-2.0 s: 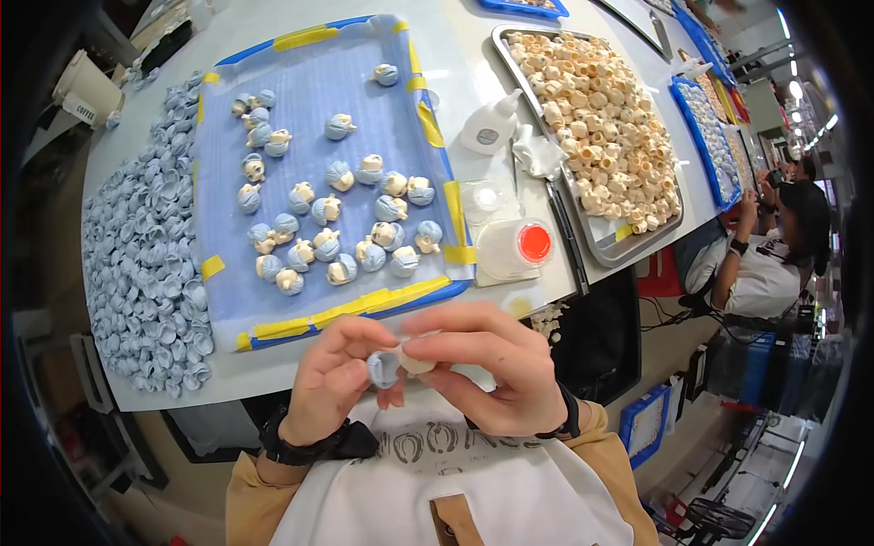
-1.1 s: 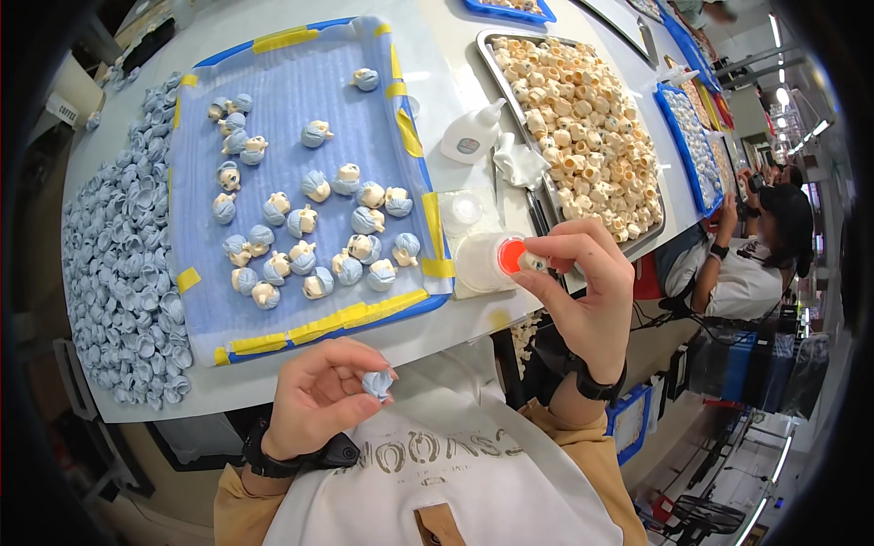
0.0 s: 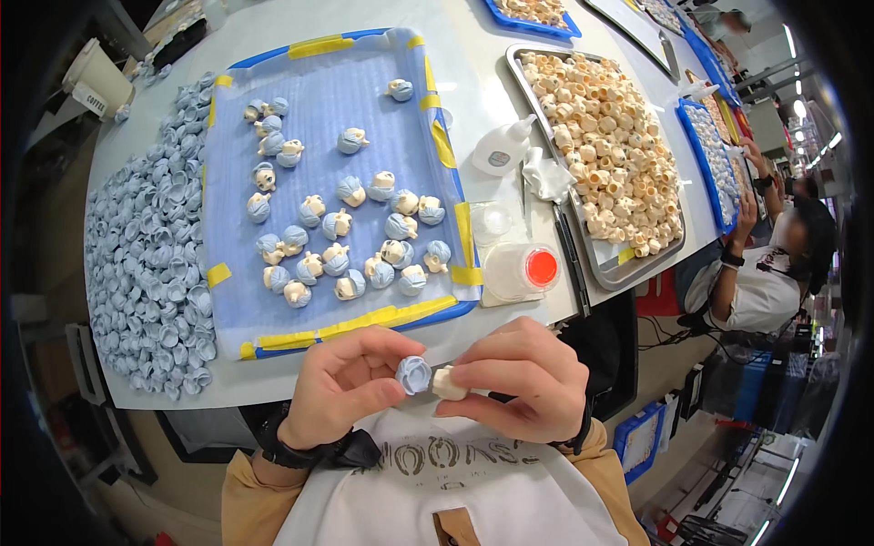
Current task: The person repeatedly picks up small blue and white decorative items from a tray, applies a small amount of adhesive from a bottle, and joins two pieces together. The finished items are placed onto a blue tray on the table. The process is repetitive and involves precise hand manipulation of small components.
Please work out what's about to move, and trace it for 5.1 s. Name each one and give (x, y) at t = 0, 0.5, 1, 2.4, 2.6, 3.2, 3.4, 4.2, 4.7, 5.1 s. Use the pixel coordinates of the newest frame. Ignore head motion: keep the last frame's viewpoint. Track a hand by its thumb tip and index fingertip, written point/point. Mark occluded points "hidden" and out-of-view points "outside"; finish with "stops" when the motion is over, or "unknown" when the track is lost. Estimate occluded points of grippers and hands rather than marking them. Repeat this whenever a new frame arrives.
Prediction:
white glue squeeze bottle: (501, 149) (501, 149) (501, 149) (501, 149) (501, 149) (501, 149) (501, 149) (616, 275) (583, 321) (595, 313)
cream doll head: (448, 382) (403, 380) (411, 294) (394, 295) stops
light blue doll hair cap: (414, 374) (392, 377) (403, 300) (394, 300) stops
left hand: (400, 391)/(413, 346) (382, 376)/(379, 312) (285, 453)/(283, 451) (321, 439)/(312, 438) (218, 436)/(205, 426) (192, 372)/(150, 360) (190, 372)/(146, 358) (184, 371)/(145, 356) stops
right hand: (439, 411)/(458, 373) (395, 406)/(402, 358) (398, 321)/(415, 286) (519, 177)/(528, 143) (595, 202)/(592, 151) (639, 259)/(644, 230) (543, 181)/(536, 119) (602, 283)/(597, 254) (563, 331)/(575, 316) (582, 320)/(600, 306)

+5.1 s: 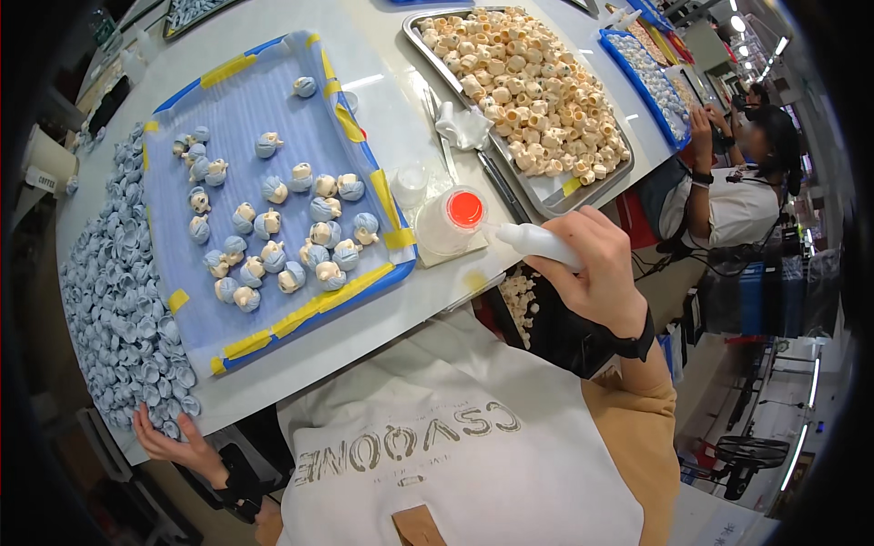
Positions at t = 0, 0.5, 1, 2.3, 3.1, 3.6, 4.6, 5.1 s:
right hand: (535, 259)/(549, 239) (556, 256)/(566, 235) (559, 258)/(568, 240) (558, 264)/(570, 239) (557, 264)/(568, 240) (554, 260)/(568, 238) (557, 266)/(566, 240) (529, 274)/(542, 245)

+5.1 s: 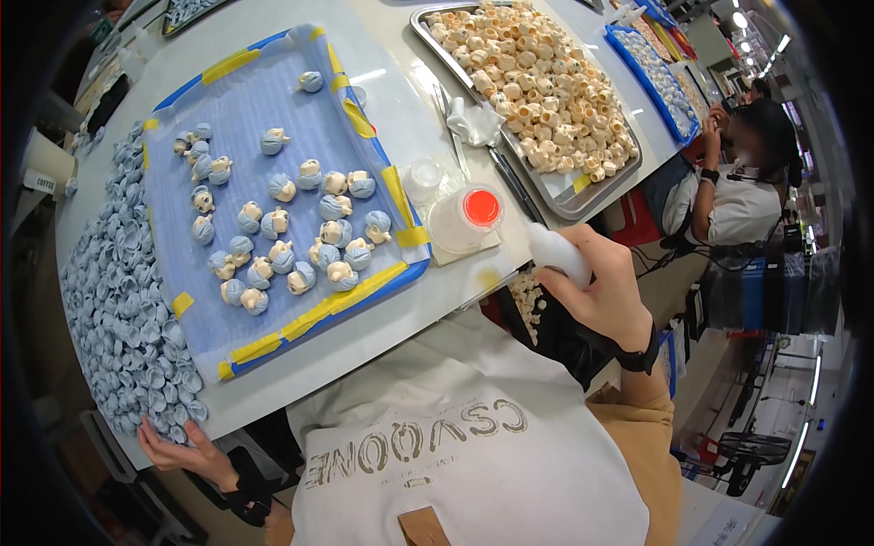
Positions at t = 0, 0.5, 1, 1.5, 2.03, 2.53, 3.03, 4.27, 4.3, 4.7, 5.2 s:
white glue squeeze bottle: (557, 255) (415, 94) (404, 107) stops
cream doll head: hidden hidden hidden hidden hidden hidden (614, 158) (307, 355) (320, 352) (501, 208) (500, 214)
light blue doll hair cap: hidden hidden hidden hidden hidden hidden (145, 427) (312, 354) (315, 352) (285, 355) (289, 359)
left hand: (184, 421)/(142, 418) (189, 423)/(161, 427) (202, 415)/(167, 420) (189, 423)/(158, 428) (188, 423)/(164, 426) (179, 417)/(162, 414) (153, 431)/(142, 427) (307, 361)/(332, 335) (306, 360)/(331, 333) (269, 366)/(295, 324) (280, 373)/(304, 324)
right hand: (543, 272)/(555, 243) (423, 110)/(427, 87) (624, 134)/(620, 100) (601, 178)/(606, 158) (595, 161)/(597, 150) (611, 157)/(616, 147) (624, 162)/(621, 144) (365, 373)/(332, 340) (374, 372)/(340, 339) (518, 217)/(510, 188) (510, 217)/(512, 194)

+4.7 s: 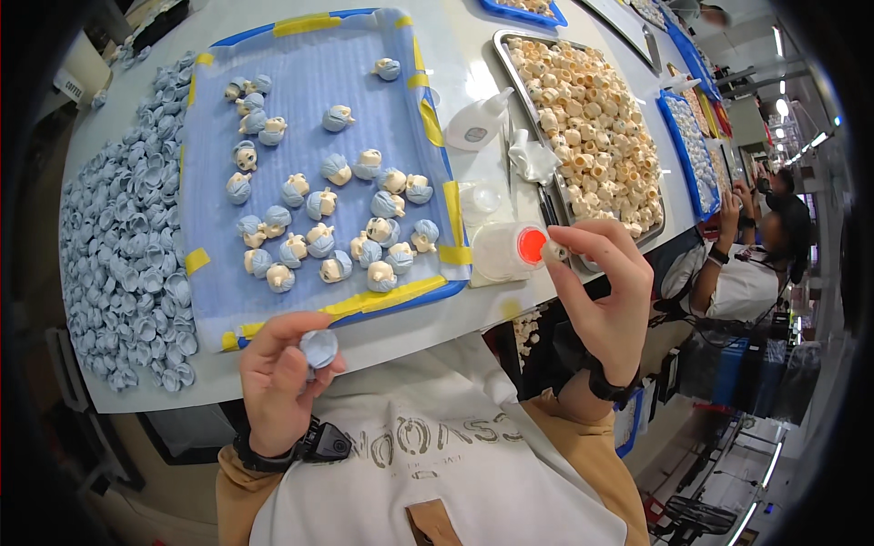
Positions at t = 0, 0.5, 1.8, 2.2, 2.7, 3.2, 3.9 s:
cream doll head: (554, 253) (549, 256) (385, 375) (376, 384) (389, 366) (366, 330) (339, 284)
light blue doll hair cap: (318, 348) (321, 350) (367, 369) (366, 382) (387, 373) (337, 289) (337, 292)
light blue doll hair cap: hidden hidden (330, 372) hidden hidden hidden (294, 410)
left hand: (290, 353)/(319, 312) (302, 363)/(328, 314) (371, 390)/(362, 347) (351, 353)/(382, 372) (330, 358)/(365, 360) outside (262, 412)/(331, 377)
right hand: (560, 261)/(561, 234) (551, 258)/(560, 238) (407, 385)/(395, 361) (408, 397)/(377, 377) (381, 389)/(387, 346) (350, 309)/(335, 246) (608, 231)/(612, 221)

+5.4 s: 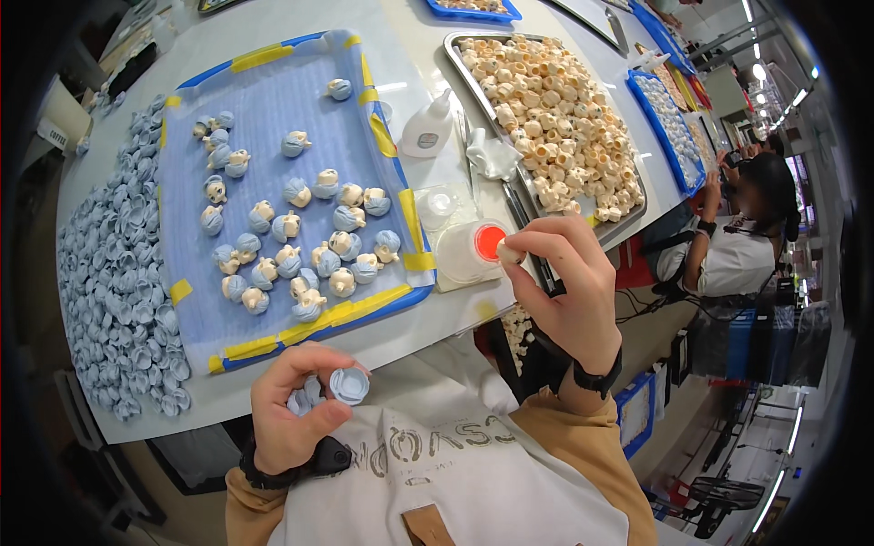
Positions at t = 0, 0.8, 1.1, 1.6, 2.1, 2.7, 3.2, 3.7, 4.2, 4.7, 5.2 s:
cream doll head: (511, 253) (383, 377) (379, 373) (373, 318) (368, 262) stops
light blue doll hair cap: (350, 385) (370, 373) (367, 373) (364, 321) (363, 268) stops
cream doll head: hidden hidden hidden hidden hidden (604, 207) (401, 396) (536, 293) (509, 248) (510, 245) (516, 252)
light blue doll hair cap: (311, 390) (322, 386) (329, 387) (222, 351) (267, 368) (340, 374) (375, 389) (323, 347) (319, 352) (324, 351) (329, 359)
light blue doll hair cap: (298, 403) (308, 396) (315, 393) (235, 386) (269, 384) (315, 380) (335, 391) (295, 368) (292, 365) (295, 365) (302, 368)
left hand: (354, 408)/(341, 357) (374, 395)/(356, 343) (362, 373)/(352, 320) (225, 353)/(212, 312) (259, 384)/(284, 328) (331, 386)/(354, 349) (373, 412)/(372, 359) (333, 378)/(316, 319) (323, 375)/(309, 329) (329, 379)/(311, 328) (332, 382)/(321, 333)
right hand: (515, 262)/(519, 246) (399, 396)/(376, 371) (371, 390)/(361, 348) (347, 318)/(327, 278) (395, 362)/(367, 331) (612, 215)/(617, 201) (413, 409)/(385, 379) (515, 310)/(537, 272) (504, 259)/(510, 228) (502, 258)/(512, 225) (507, 268)/(526, 242)

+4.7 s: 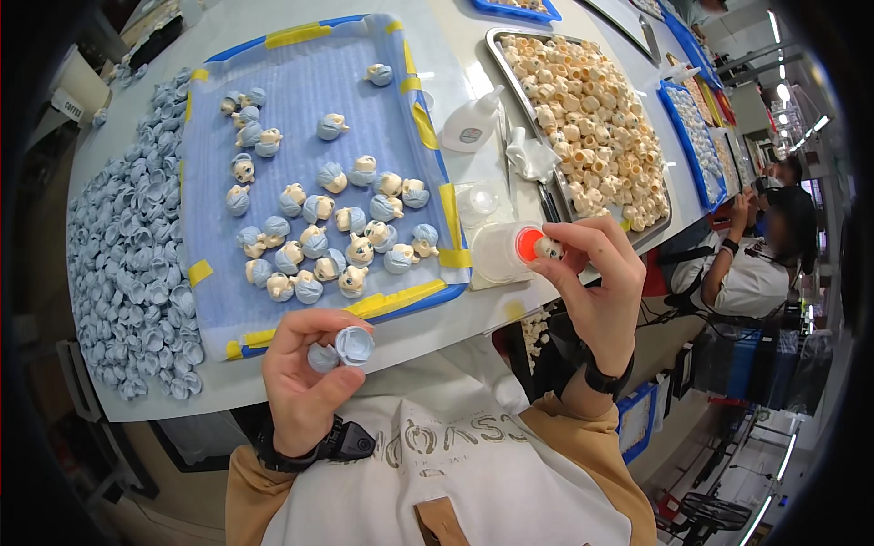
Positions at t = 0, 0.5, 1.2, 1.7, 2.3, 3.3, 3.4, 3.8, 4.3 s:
cream doll head: (548, 250) (553, 257) (411, 380) (395, 304) (380, 276) stops
light blue doll hair cap: (354, 345) (359, 354) (394, 374) (386, 308) (376, 284) stops
cream doll head: hidden hidden hidden hidden hidden (446, 399) (525, 347) (557, 252) (546, 253)
light blue doll hair cap: (322, 358) (328, 361) (352, 376) (262, 340) (375, 387) (424, 403) (419, 390) (416, 414) (418, 410)
left hand: (358, 374)/(340, 320) (361, 378)/(350, 326) (404, 392)/(392, 343) (242, 339)/(234, 294) (386, 406)/(403, 373) (415, 421)/(438, 375) (409, 409)/(428, 361) (402, 428)/(429, 388) (409, 431)/(431, 391)
right hand: (538, 261)/(551, 230) (541, 272)/(563, 248) (418, 409)/(414, 362) (392, 335)/(401, 287) (620, 226)/(628, 205) (452, 412)/(454, 387) (516, 359)/(537, 331) (553, 268)/(564, 234) (544, 267)/(554, 237)

